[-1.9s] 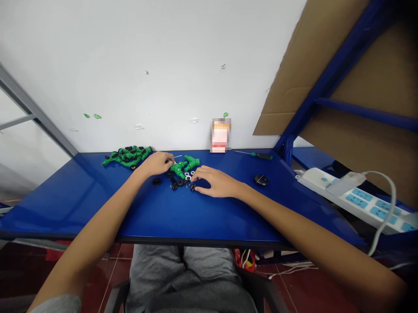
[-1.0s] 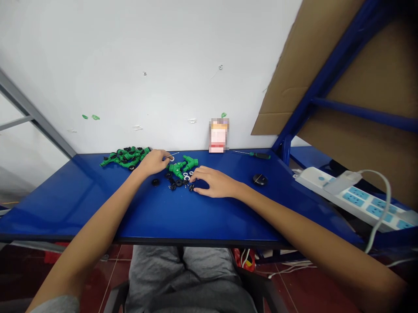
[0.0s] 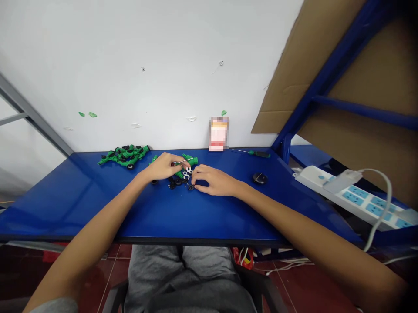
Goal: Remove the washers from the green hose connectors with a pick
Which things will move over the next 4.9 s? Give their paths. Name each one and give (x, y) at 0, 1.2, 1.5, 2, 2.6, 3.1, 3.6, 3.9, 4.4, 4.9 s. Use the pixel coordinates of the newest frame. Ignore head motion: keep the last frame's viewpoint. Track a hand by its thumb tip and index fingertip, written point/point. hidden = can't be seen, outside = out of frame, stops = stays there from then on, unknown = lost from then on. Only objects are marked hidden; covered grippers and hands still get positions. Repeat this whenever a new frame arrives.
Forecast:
thin metal pick: (182, 163) (183, 163) (180, 157) (180, 158) (179, 157) (179, 158) (180, 158) (184, 163) (184, 160) (183, 154)
white washer: (188, 170) (190, 172) (190, 172) (190, 172) (190, 172) (191, 172) (190, 171) (190, 171) (195, 165) (197, 163)
left hand: (180, 166)/(189, 169) (180, 166)/(188, 169) (178, 162)/(184, 164) (178, 162)/(184, 164) (178, 161)/(184, 163) (178, 161)/(183, 163) (178, 161)/(183, 164) (181, 166)/(186, 169) (185, 165)/(192, 164) (198, 164)/(196, 161)
right hand: (196, 186)/(193, 188) (197, 174)/(191, 171) (193, 173)/(190, 173) (194, 174)/(191, 174) (193, 174)/(189, 172) (193, 174)/(189, 174) (198, 176)/(190, 176) (195, 174)/(190, 176) (195, 167)/(196, 168) (196, 165)/(194, 165)

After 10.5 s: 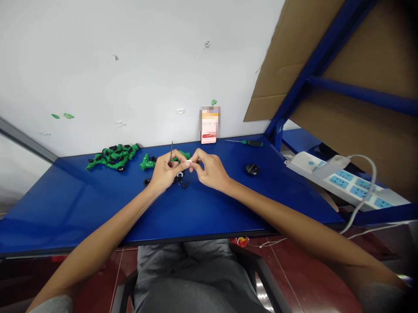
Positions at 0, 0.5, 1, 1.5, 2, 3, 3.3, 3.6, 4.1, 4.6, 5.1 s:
thin metal pick: (171, 152) (170, 158) (172, 156) (176, 155) (183, 159) (185, 158) (182, 156) (179, 154) (182, 155) (171, 151) (178, 159)

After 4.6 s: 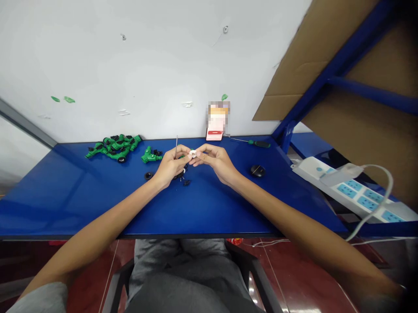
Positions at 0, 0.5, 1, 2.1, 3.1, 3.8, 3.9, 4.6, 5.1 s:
thin metal pick: (176, 146) (183, 154) (179, 156) (179, 154) (185, 163) (182, 164) (182, 166) (175, 149) (174, 149)
white washer: (193, 153) (195, 156) (197, 156) (196, 161) (195, 164) stops
left hand: (196, 155)/(191, 155) (197, 160)/(195, 154) (190, 156)/(191, 156) (183, 160)/(183, 159) (185, 167)/(189, 168) (181, 170)/(180, 175) (180, 170)/(179, 175) (192, 158)/(189, 158) (194, 159)/(191, 160)
right hand: (195, 152)/(195, 155) (197, 154)/(193, 157) (197, 154)/(197, 157) (194, 164)/(190, 159) (196, 165)/(191, 164) (189, 170)/(187, 171) (187, 169)/(186, 170) (191, 157)/(190, 160) (193, 162)/(192, 161)

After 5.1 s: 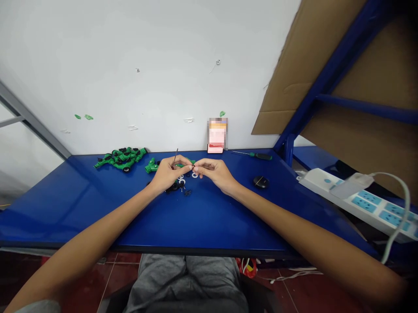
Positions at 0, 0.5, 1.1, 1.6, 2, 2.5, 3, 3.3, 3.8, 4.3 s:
thin metal pick: (175, 157) (177, 158) (181, 161) (180, 160) (175, 157) (167, 152) (148, 148) (151, 159) hidden hidden
left hand: (194, 167)/(191, 168) (194, 166)/(192, 170) (195, 173)/(193, 176) (188, 173)/(188, 176) (181, 159)/(178, 168) (168, 155)/(168, 161) (149, 150)/(147, 155) (155, 160)/(148, 166) (169, 164)/(161, 171) (138, 158)/(131, 157)
right hand: (193, 169)/(193, 169) (194, 168)/(194, 171) (194, 173)/(195, 176) (193, 169)/(193, 174) (195, 180)/(192, 177) (197, 176)/(193, 175) (200, 166)/(193, 163) (199, 166)/(191, 165) (197, 170)/(191, 170) (197, 170)/(190, 171)

